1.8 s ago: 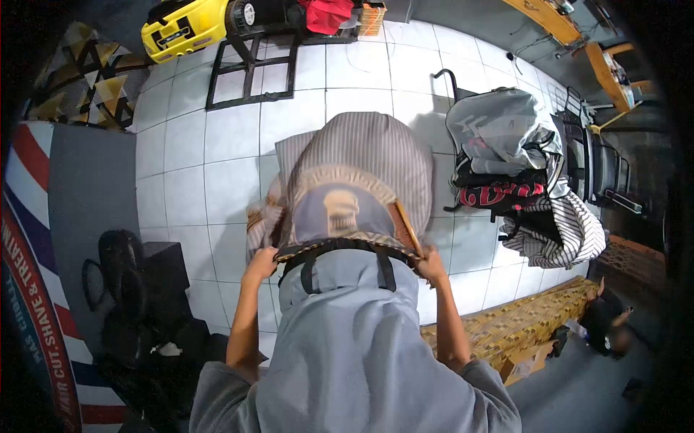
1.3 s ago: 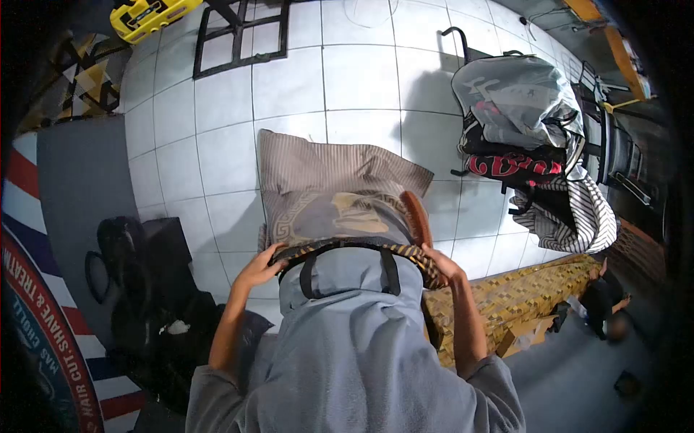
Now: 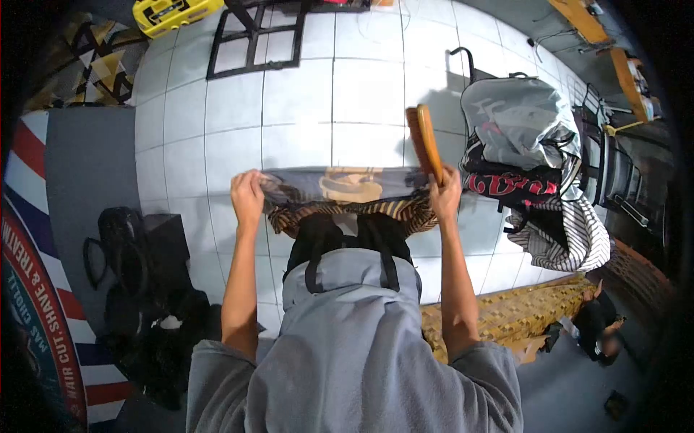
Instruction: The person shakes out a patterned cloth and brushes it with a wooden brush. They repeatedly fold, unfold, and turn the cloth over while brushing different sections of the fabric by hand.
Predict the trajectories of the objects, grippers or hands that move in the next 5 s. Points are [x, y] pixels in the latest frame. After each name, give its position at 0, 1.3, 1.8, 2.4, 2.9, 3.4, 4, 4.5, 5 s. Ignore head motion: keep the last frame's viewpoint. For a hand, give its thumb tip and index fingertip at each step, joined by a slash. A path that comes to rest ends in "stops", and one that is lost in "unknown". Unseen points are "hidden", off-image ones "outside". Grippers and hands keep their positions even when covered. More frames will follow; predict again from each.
gray and gold patterned cloth: [349, 195] [342, 196] [347, 179] [372, 174] [361, 156] [374, 147] [347, 181] [355, 224] [353, 193]
wooden brush: [426, 146] [441, 200] [517, 138] [525, 146] [525, 125] [525, 148] [449, 232] [515, 210] [448, 154]
left hand: [254, 174]/[256, 173] [256, 225]/[255, 216] [197, 142]/[199, 128] [232, 181]/[234, 163] [194, 137]/[197, 122] [250, 167]/[240, 149] [264, 261]/[266, 254] [232, 213]/[235, 210] [283, 164]/[277, 165]
right hand: [436, 175]/[439, 166] [448, 227]/[450, 223] [501, 177]/[509, 160] [530, 196]/[541, 177] [533, 179]/[541, 164] [514, 182]/[520, 175] [443, 261]/[453, 253] [485, 230]/[495, 222] [441, 184]/[435, 190]

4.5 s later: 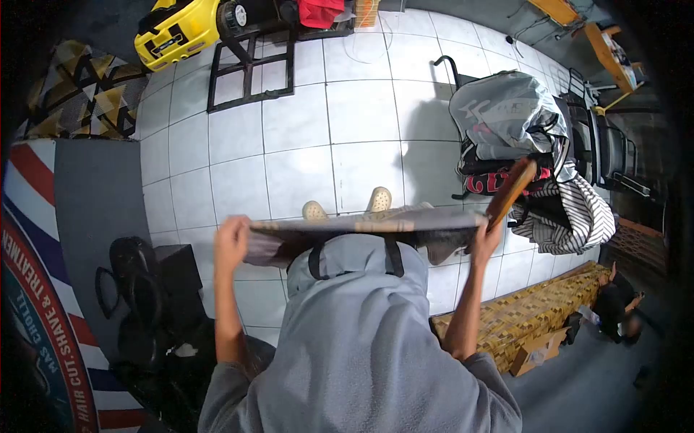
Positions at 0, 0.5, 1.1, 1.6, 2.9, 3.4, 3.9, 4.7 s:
gray and gold patterned cloth: [358, 225] [353, 197] [365, 170] [375, 174] [345, 176] [252, 148] [254, 106] [427, 110]
wooden brush: [510, 195] [437, 152] [508, 137] [472, 135] [313, 170] [311, 167] [365, 61] [444, 67]
left hand: [243, 224]/[245, 222] [287, 176]/[282, 178] [238, 155]/[241, 159] [294, 168]/[300, 162] [323, 186]/[332, 187] [257, 136]/[270, 129] [326, 81]/[330, 74] [402, 63]/[412, 63]
right hand: [484, 220]/[493, 210] [435, 180]/[430, 187] [494, 169]/[491, 168] [458, 176]/[454, 173] [333, 224]/[333, 210] [305, 216]/[310, 198] [388, 132]/[361, 161] [462, 133]/[442, 134]

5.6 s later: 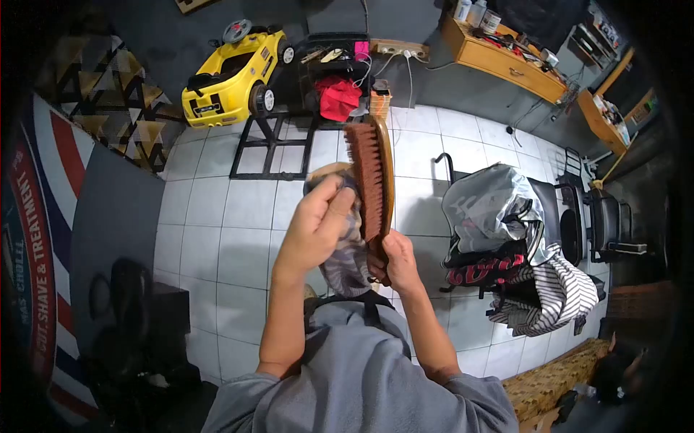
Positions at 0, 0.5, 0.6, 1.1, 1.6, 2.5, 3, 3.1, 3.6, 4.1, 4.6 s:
gray and gold patterned cloth: [345, 238] [291, 251] [295, 250] [264, 263] [271, 255] [279, 252] [235, 237] [238, 239] [276, 225] [269, 232] [258, 221]
wooden brush: [373, 184] [378, 281] [387, 271] [378, 249] [364, 214] [352, 212] [355, 282] [364, 279] [317, 240] [362, 227] [339, 277]
left hand: [350, 193]/[353, 200] [255, 193]/[266, 206] [267, 199]/[274, 210] [255, 210]/[266, 222] [266, 210]/[272, 222] [271, 192]/[280, 204] [207, 166]/[221, 180] [205, 170]/[219, 184] [255, 178]/[261, 183] [234, 173]/[239, 177] [227, 178]/[227, 175]
right hand: [384, 234]/[371, 247] [382, 287]/[390, 299] [391, 276]/[383, 293] [332, 272]/[333, 279] [370, 240]/[360, 261] [356, 244]/[341, 263] [360, 290]/[370, 297] [368, 290]/[377, 298] [318, 257]/[319, 265] [369, 256]/[364, 271] [342, 289]/[349, 287]

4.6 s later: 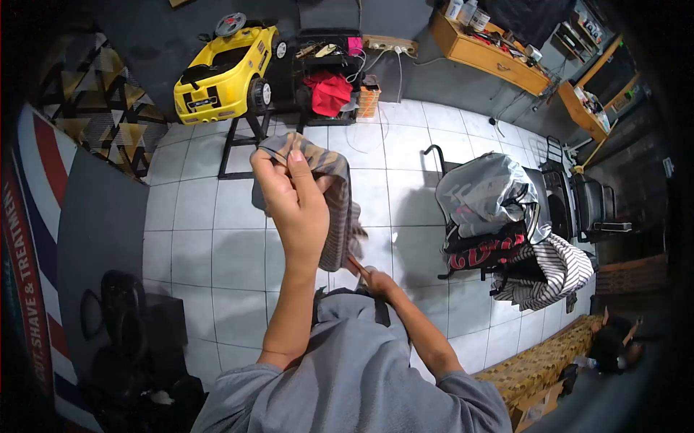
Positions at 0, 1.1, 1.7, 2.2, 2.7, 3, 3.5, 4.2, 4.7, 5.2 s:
gray and gold patterned cloth: [334, 200] [368, 215] [400, 217] [409, 206] [409, 222] [394, 216] [408, 216] [387, 222] [363, 227] [369, 217]
wooden brush: [357, 267] [386, 275] [366, 220] [428, 212] [377, 263] [391, 257] [395, 238] [404, 186] [383, 279] [376, 198]
left hand: [298, 153]/[294, 150] [347, 178]/[360, 180] [385, 181]/[398, 181] [378, 183]/[392, 181] [393, 188]/[407, 193] [373, 181]/[387, 181] [406, 191]/[413, 188] [388, 194]/[391, 190] [343, 172]/[347, 161] [368, 178]/[368, 169]
right hand: [362, 279]/[367, 277] [393, 287]/[395, 295] [376, 247]/[371, 250] [428, 239]/[414, 252] [379, 264]/[380, 267] [397, 267]/[399, 279] [371, 245]/[368, 245] [414, 224]/[396, 244] [387, 281]/[392, 287] [389, 239]/[374, 258]

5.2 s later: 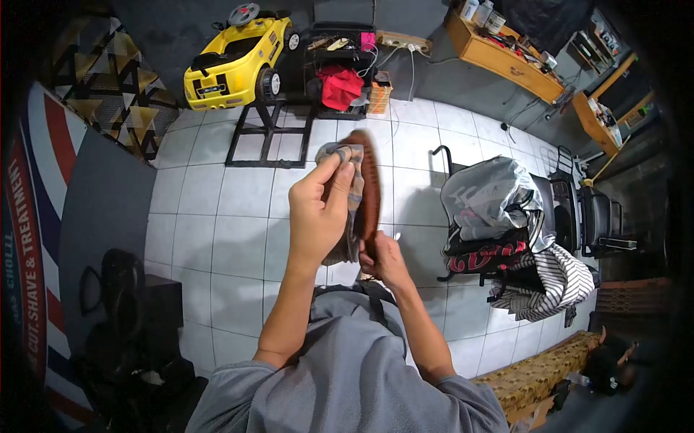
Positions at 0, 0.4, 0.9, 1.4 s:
gray and gold patterned cloth: [350, 206] [319, 209] [356, 221] [321, 200]
wooden brush: [368, 189] [385, 286] [381, 188] [380, 268]
left hand: [351, 165]/[354, 157] [287, 150]/[301, 142] [360, 176]/[366, 169] [283, 138]/[288, 120]
right hand: [377, 232]/[361, 251] [389, 288]/[398, 296] [391, 233]/[376, 252] [385, 276]/[393, 284]

